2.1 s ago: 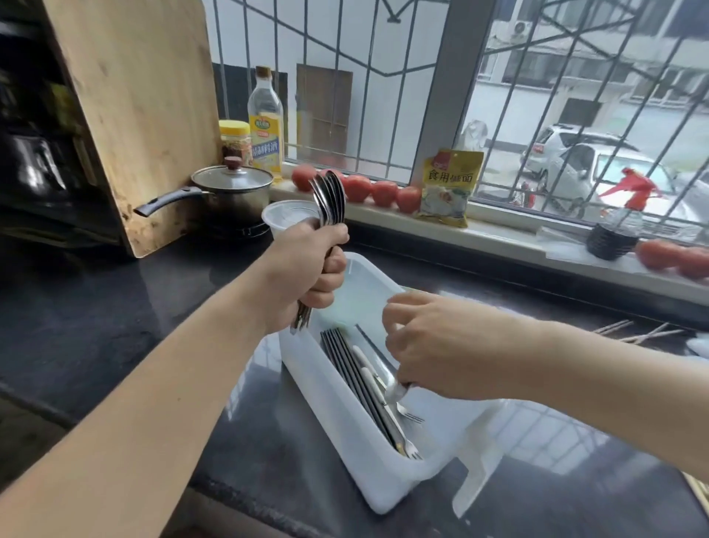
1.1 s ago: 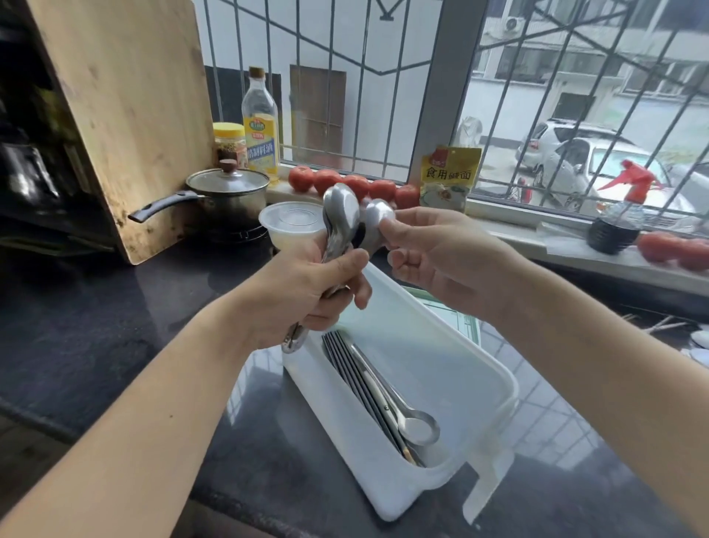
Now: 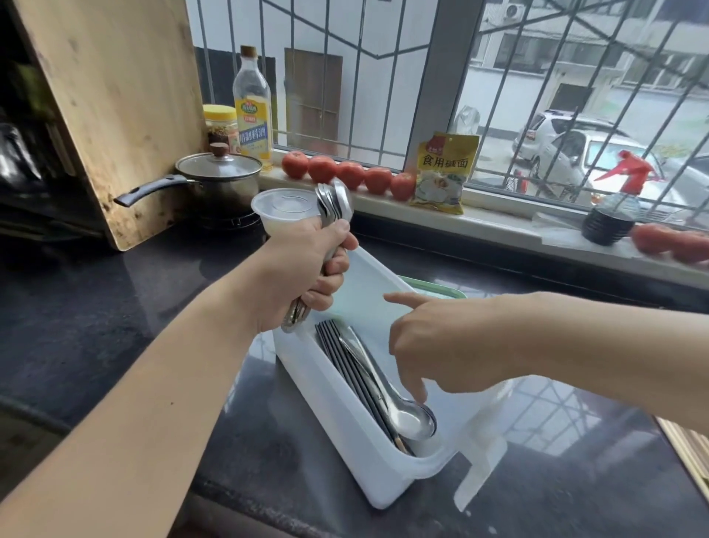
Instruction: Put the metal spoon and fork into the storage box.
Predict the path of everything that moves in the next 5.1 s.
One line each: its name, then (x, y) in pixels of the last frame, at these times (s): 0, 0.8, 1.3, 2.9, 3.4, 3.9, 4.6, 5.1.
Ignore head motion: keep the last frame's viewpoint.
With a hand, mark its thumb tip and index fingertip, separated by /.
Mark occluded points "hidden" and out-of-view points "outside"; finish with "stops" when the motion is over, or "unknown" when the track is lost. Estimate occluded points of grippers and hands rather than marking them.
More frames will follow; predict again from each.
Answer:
bunch of metal spoons: (323, 246) (339, 247) (340, 246) (306, 233) (310, 235) (321, 238) (296, 233) (301, 231)
metal spoon: hidden (367, 222) (375, 225) (382, 371) (396, 409) (400, 410) (400, 410) hidden
metal spoon: hidden hidden hidden (325, 206) (334, 210) (346, 215) (401, 260) (393, 405)
left hand: (342, 224)/(350, 245) (354, 235)/(369, 252) (365, 242)/(368, 255) (321, 212)/(325, 233) (330, 216)/(333, 230) (337, 222)/(342, 236) (314, 208)/(306, 231) (323, 212)/(314, 234)
right hand: (438, 353)/(416, 394) (388, 218)/(382, 229) (382, 211)/(365, 222) (400, 380)/(403, 391) (419, 380)/(418, 419) (401, 304)/(379, 320) (415, 250)/(414, 258) (422, 411)/(442, 409)

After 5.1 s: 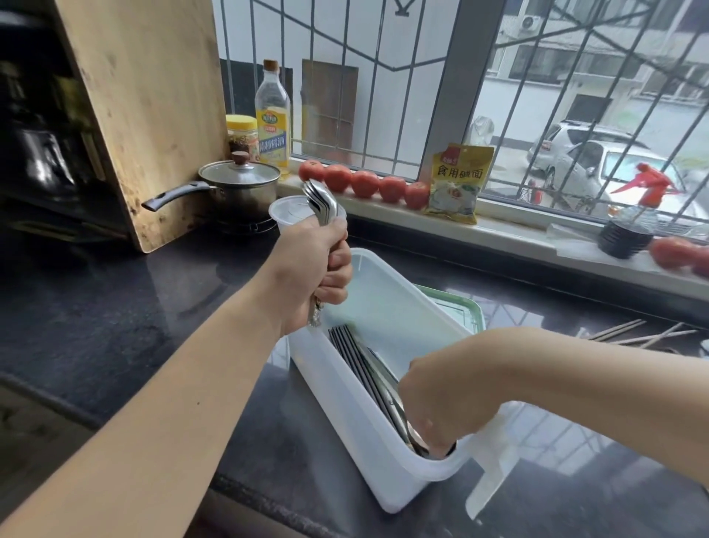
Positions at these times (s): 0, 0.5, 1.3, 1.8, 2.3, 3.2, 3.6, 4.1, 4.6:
bunch of metal spoons: (320, 238) (333, 243) (315, 244) (324, 242) (335, 246) (347, 256) (324, 231) (342, 239) (345, 240)
metal spoon: hidden hidden (471, 194) (441, 312) (414, 418) (414, 418) (414, 418) (414, 418) hidden
metal spoon: hidden hidden hidden hidden hidden (392, 246) (469, 232) (392, 392) (410, 418)
left hand: (342, 221)/(332, 241) (353, 233)/(358, 243) (328, 207)/(327, 234) (334, 219)/(343, 238) (342, 228)/(371, 242) (376, 238)/(385, 252) (336, 216)/(351, 224) (353, 235)/(371, 242) (357, 240)/(379, 246)
right hand: (434, 418)/(454, 417) (417, 389)/(415, 397) (513, 171)/(490, 179) unknown

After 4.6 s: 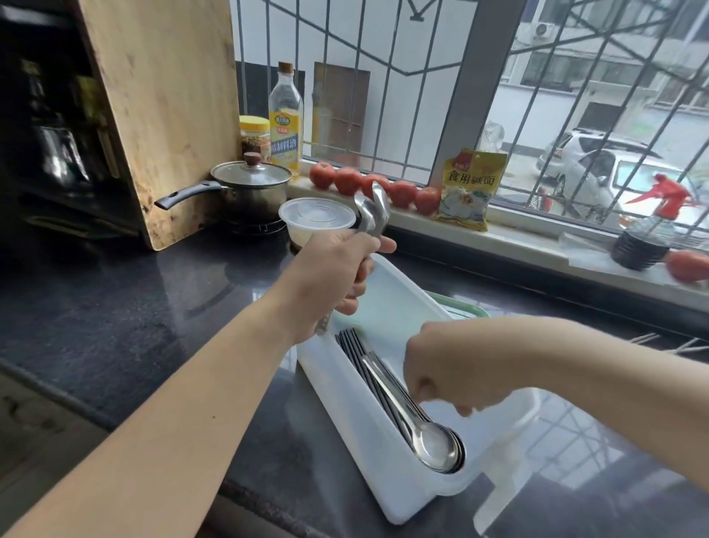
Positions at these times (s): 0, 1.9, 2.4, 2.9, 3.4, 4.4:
bunch of metal spoons: (357, 244) (353, 249) (363, 265) (332, 245) (345, 249) hidden
metal spoon: hidden hidden (407, 246) (408, 340) (423, 429) (423, 424)
left hand: (370, 245)/(391, 251) (357, 235)/(389, 251) (392, 248)/(408, 270) (348, 204)/(367, 244) (364, 205)/(389, 257) (403, 282)/(420, 288)
right hand: (442, 377)/(445, 393) (436, 421)/(443, 425) (436, 238)/(423, 242) (430, 352)/(437, 354) (430, 417)/(443, 414) (484, 240)/(471, 232)

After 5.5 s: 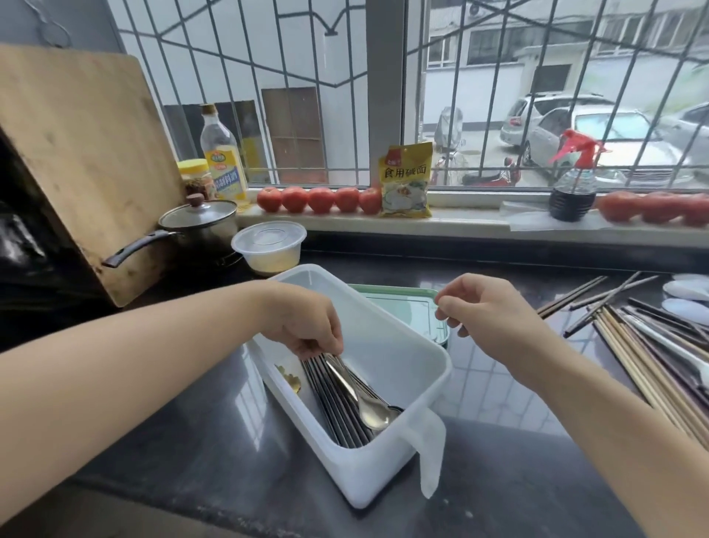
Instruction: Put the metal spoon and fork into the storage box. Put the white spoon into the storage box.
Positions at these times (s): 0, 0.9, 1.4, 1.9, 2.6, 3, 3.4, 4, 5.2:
metal spoon: (363, 397) (354, 384) hidden hidden hidden hidden hidden hidden hidden
white ceramic spoon: hidden hidden outside outside outside (648, 373) (651, 376) (651, 375) hidden
white ceramic spoon: hidden hidden outside outside outside outside outside outside (627, 381)
left hand: (334, 350)/(336, 352) (335, 269)/(357, 289) (625, 355)/(650, 337) (631, 387)/(659, 387) (675, 384)/(691, 382) (592, 349)/(603, 350) (617, 357)/(611, 345) (576, 336)/(610, 341) (573, 339)/(603, 333)
right hand: (446, 300)/(435, 303) (456, 303)/(444, 305) outside/(699, 406) outside outside (662, 383)/(644, 376) outside outside outside

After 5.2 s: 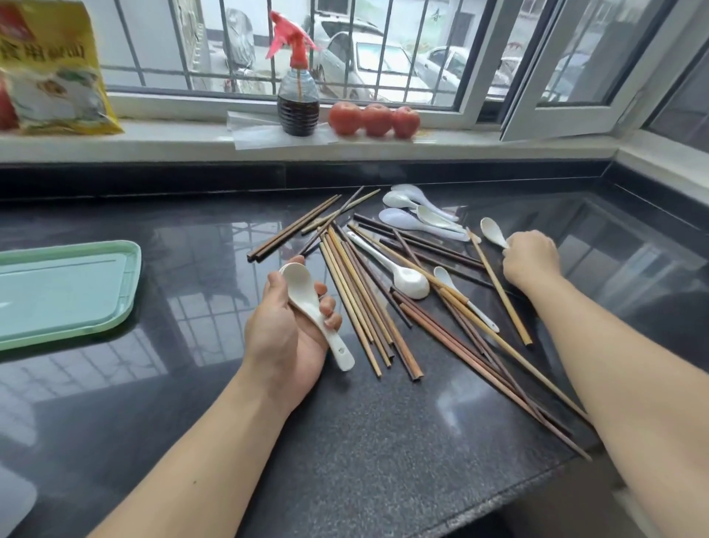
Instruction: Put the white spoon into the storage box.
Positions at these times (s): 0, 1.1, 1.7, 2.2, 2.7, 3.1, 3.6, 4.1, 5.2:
white ceramic spoon: (500, 238) (266, 293) hidden hidden hidden hidden hidden hidden hidden
white ceramic spoon: (438, 220) (438, 220) (435, 217) (418, 205) (288, 246) (284, 285) hidden hidden hidden
small white spoon: (464, 297) (464, 297) (464, 297) (464, 297) (464, 297) (464, 297) (463, 296) (461, 295) (343, 242)
stack of white ceramic spoons: hidden (266, 300) (310, 303) (312, 304) (293, 296) (290, 299) (300, 297) (299, 305) (305, 307)
left hand: (277, 273)/(309, 259) (231, 275)/(264, 279) (315, 297)/(304, 253) (315, 280)/(296, 247) (239, 264)/(284, 251) (249, 268)/(277, 260) (306, 284)/(282, 246) (310, 301)/(292, 258) (275, 258)/(295, 268)
right hand: (512, 253)/(514, 257) (280, 308)/(273, 299) (457, 222)/(452, 226) (441, 217)/(438, 224) (300, 271)/(300, 273) (295, 297)/(294, 296) (363, 252)/(365, 268) (474, 281)/(458, 277) (352, 261)/(342, 248)

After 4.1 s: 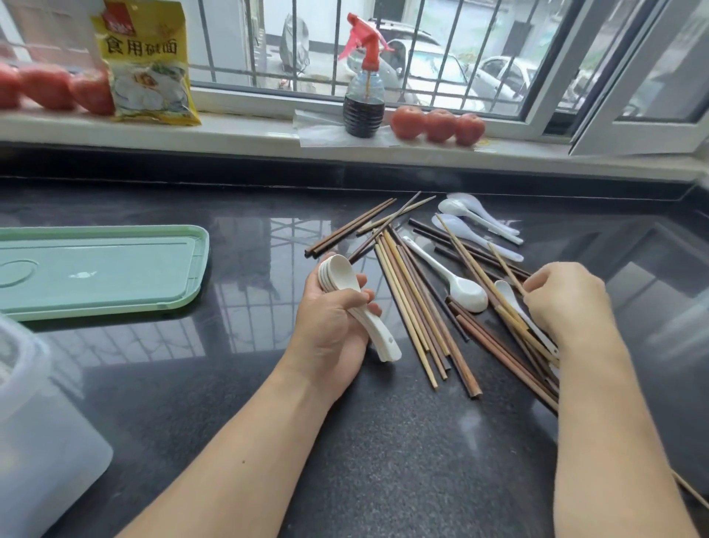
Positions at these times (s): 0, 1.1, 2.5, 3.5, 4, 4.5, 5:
small white spoon: (523, 313) (408, 245) hidden hidden hidden hidden hidden
stack of white ceramic spoons: (357, 305) (363, 307) hidden outside outside outside outside
left hand: (370, 302)/(353, 256) (340, 255)/(356, 268) unknown
right hand: (539, 300)/(521, 294) (416, 265)/(406, 252) unknown

